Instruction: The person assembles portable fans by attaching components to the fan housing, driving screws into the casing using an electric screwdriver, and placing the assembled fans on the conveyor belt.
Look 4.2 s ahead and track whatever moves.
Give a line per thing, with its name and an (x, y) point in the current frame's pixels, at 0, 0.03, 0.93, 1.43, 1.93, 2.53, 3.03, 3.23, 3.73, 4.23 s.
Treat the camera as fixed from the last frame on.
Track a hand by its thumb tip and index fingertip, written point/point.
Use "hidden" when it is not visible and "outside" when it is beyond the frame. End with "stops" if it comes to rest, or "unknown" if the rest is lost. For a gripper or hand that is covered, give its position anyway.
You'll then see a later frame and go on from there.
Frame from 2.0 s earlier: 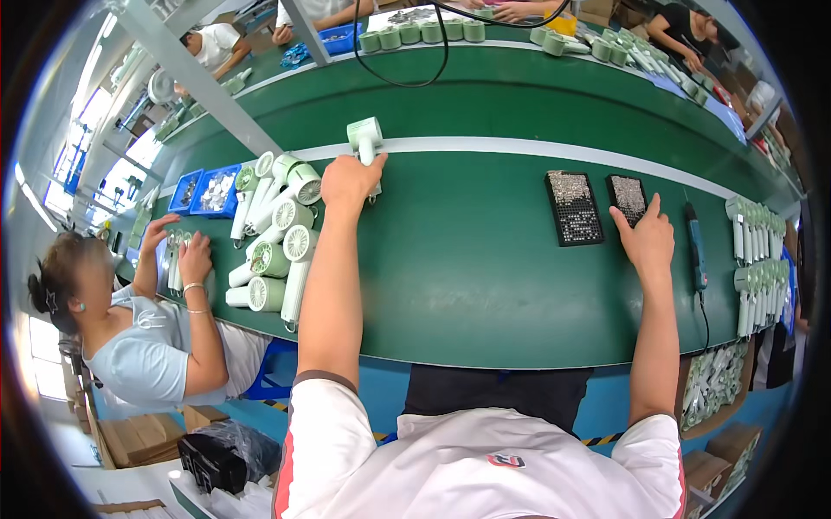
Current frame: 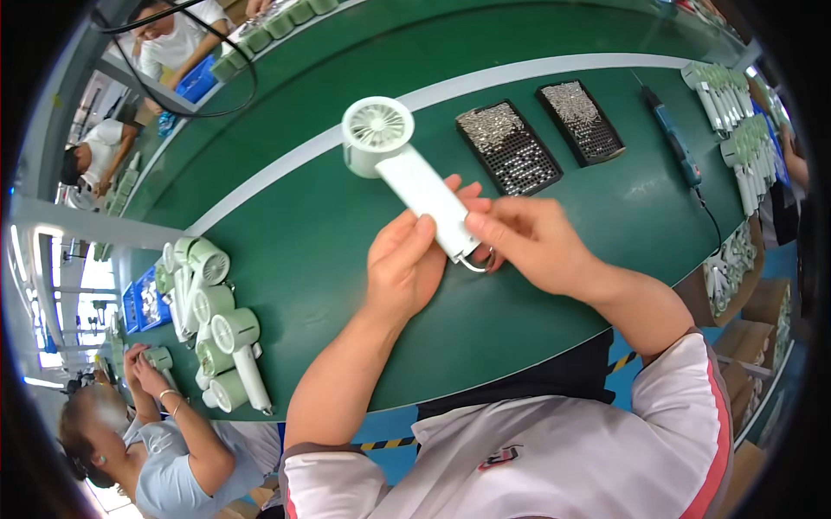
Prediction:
white and green handheld fan: (408, 175) (408, 177) (388, 183) (380, 204) (387, 185) (423, 179) (424, 185) (411, 197) (437, 187) (443, 177)
teal corded electric screwdriver: (671, 135) (671, 135) (671, 135) (671, 135) (671, 135) (674, 138) (668, 143) (682, 128) (674, 73) (657, 88)
left hand: (428, 215)/(455, 184) (425, 215)/(453, 182) (427, 225)/(453, 202) (437, 247)/(446, 191) (417, 217)/(434, 197) (444, 205)/(446, 212) (441, 207)/(439, 213) (429, 217)/(428, 221) (468, 206)/(466, 216) (473, 196)/(471, 202)
right hand: (476, 221)/(467, 221) (473, 226)/(462, 230) (452, 262)/(452, 222) (456, 261)/(461, 221) (458, 257)/(454, 223) (682, 137)/(662, 118) (665, 144)/(648, 126) (664, 127)/(672, 104) (667, 17)/(617, 5) (639, 50)/(608, 60)

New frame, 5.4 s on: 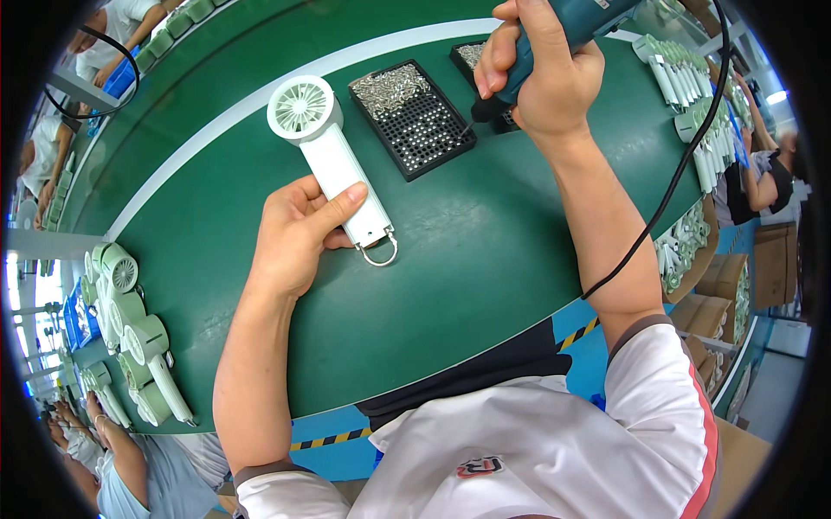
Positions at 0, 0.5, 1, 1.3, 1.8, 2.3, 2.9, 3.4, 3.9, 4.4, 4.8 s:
white and green handheld fan: (328, 157) (340, 162) (342, 162) (344, 160) (351, 160) (350, 159) (333, 150) (330, 159) (367, 131) (326, 217) (386, 265)
teal corded electric screwdriver: (556, 39) (544, 36) (554, 33) (582, 50) (591, 171) (562, 182) (509, 140) (696, 178) (607, 117) (614, 122) (614, 122)
left hand: (363, 185)/(362, 187) (377, 191)/(373, 195) (380, 189)/(377, 194) (383, 188)/(380, 194) (391, 187)/(384, 192) (391, 187)/(386, 191) (370, 181)/(373, 188) (371, 190)/(361, 187) (381, 191)/(347, 172) (347, 263)/(310, 270) (421, 316)/(387, 305)
right hand: outside/(502, 13) outside/(483, 28) outside/(490, 23) outside/(523, 4) (647, 152)/(453, 148) (512, 196)/(412, 159) (367, 219)/(372, 203) (618, 152)/(564, 91) (610, 120)/(594, 90) (583, 78)/(555, 45) (423, 221)/(350, 184)

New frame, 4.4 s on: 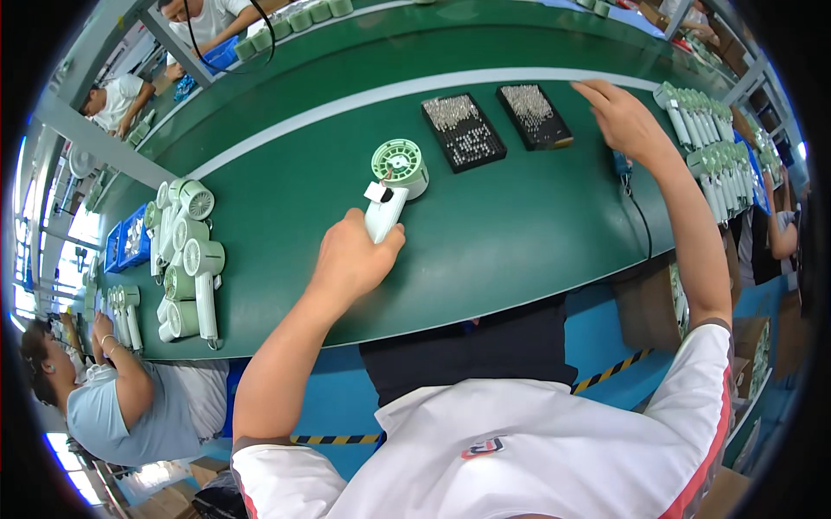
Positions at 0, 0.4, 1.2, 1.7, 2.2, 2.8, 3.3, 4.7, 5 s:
white and green handheld fan: (391, 193) (430, 230) (458, 245) (460, 242) (452, 247) (430, 242) (449, 248) (460, 250) (460, 250)
teal corded electric screwdriver: (618, 145) (618, 145) (618, 145) (618, 145) (618, 145) (618, 145) (618, 145) (552, 64) (537, 76)
left hand: (399, 228)/(367, 234) (449, 272)/(424, 269) (442, 182)/(441, 178) (441, 186)/(444, 171) (416, 212)/(430, 151) (384, 225)/(381, 167) (429, 233)/(452, 179) (441, 238)/(456, 186) (441, 238)/(456, 186)
right hand: (597, 117)/(575, 89) (462, 202)/(415, 165) (467, 224)/(422, 175) (462, 224)/(420, 174) (461, 232)/(427, 195) (488, 236)/(447, 198) (653, 121)/(634, 104) (539, 35)/(519, 42) (525, 40)/(508, 52)

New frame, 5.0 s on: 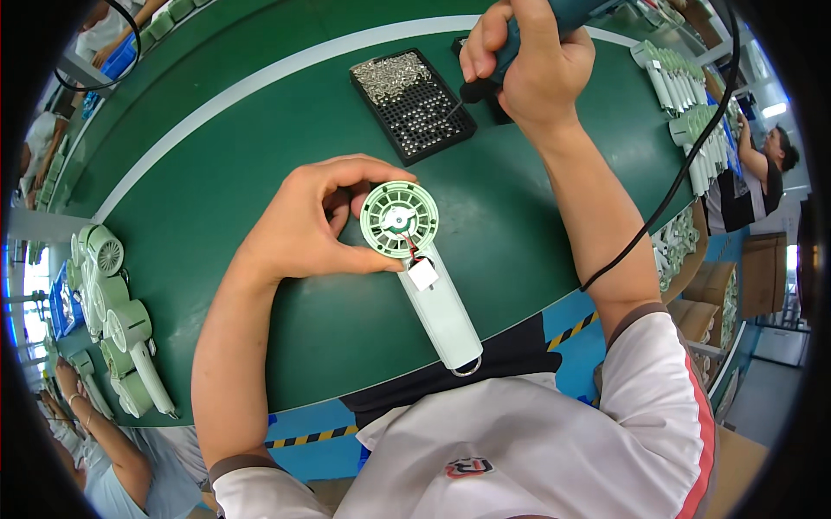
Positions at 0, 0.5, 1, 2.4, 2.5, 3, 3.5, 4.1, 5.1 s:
teal corded electric screwdriver: (539, 29) (526, 32) (518, 23) (577, 109) (563, 86) (419, 78) (649, 22) (559, 22) (559, 12)
left hand: (396, 263)/(408, 185) (395, 264)/(407, 184) (397, 262)/(408, 186) (401, 252)/(404, 188) (403, 248)/(403, 188) (395, 241)/(396, 165) (398, 260)/(411, 183) stops
right hand: outside outside outside (441, 112)/(345, 87) (410, 132)/(330, 111) (289, 229)/(299, 187) outside outside/(487, 0) outside/(476, 0)

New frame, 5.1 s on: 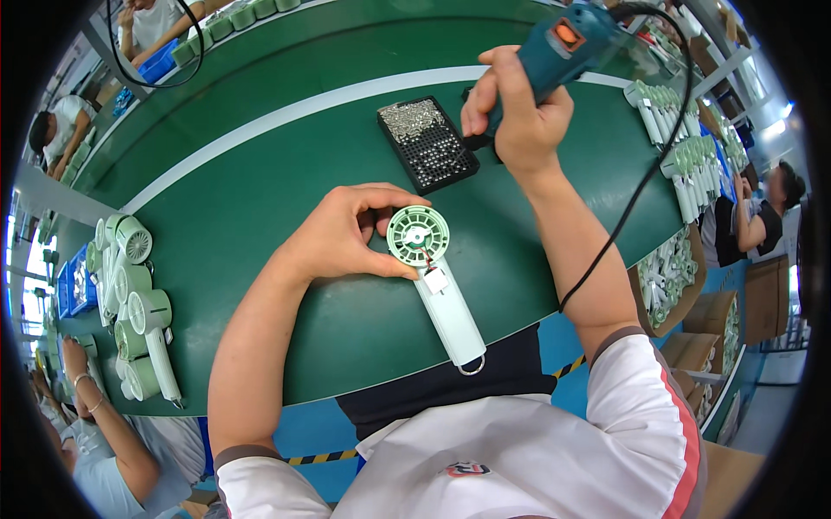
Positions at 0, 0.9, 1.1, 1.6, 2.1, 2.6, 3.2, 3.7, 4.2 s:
teal corded electric screwdriver: (539, 71) (539, 125) (488, 113) (442, 94) (554, 81) (539, 83) (520, 76) (562, 87) (570, 127)
right hand: (498, 55)/(482, 59) (465, 127)/(432, 108) (407, 134)/(400, 133) (377, 140)/(373, 136) (522, 54)/(500, 55) (504, 55)/(489, 64) (472, 64)/(464, 69) (526, 46)/(503, 52) (553, 73)/(500, 82)

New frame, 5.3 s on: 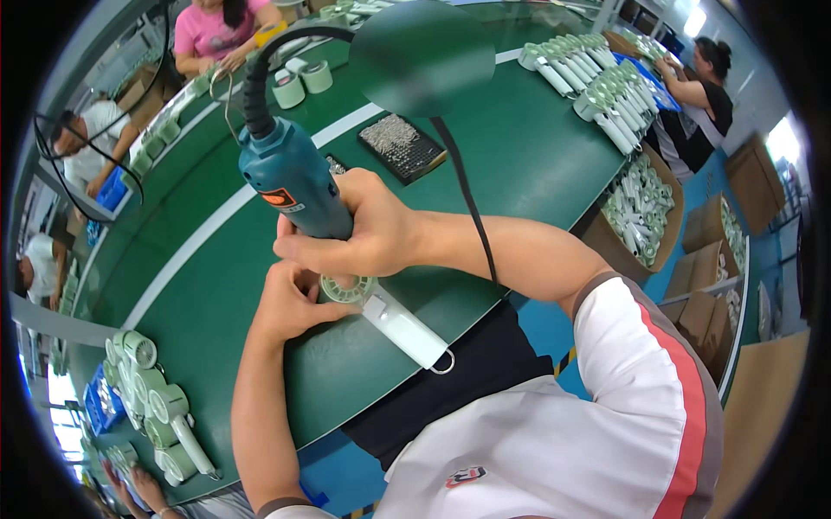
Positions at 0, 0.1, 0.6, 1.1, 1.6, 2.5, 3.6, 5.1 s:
white and green handheld fan: (383, 311) (379, 309) (383, 314) (386, 310) (368, 281) (319, 243) (306, 187) hidden
teal corded electric screwdriver: (299, 182) (369, 133) (476, 126) (455, 146) (444, 141) stops
left hand: (353, 308)/(344, 268) (354, 305)/(345, 256) (354, 316)/(344, 257) (358, 311)/(348, 254) (335, 281)/(320, 239) (314, 277)/(264, 227) (266, 263)/(197, 239) (185, 414)/(171, 415)
right hand: (292, 248)/(294, 237) (337, 169)/(318, 164) (459, 119)/(450, 101) (457, 139)/(430, 126) (396, 115)/(386, 104) (363, 253)/(344, 219) (371, 229)/(367, 183) (454, 164)/(449, 158)

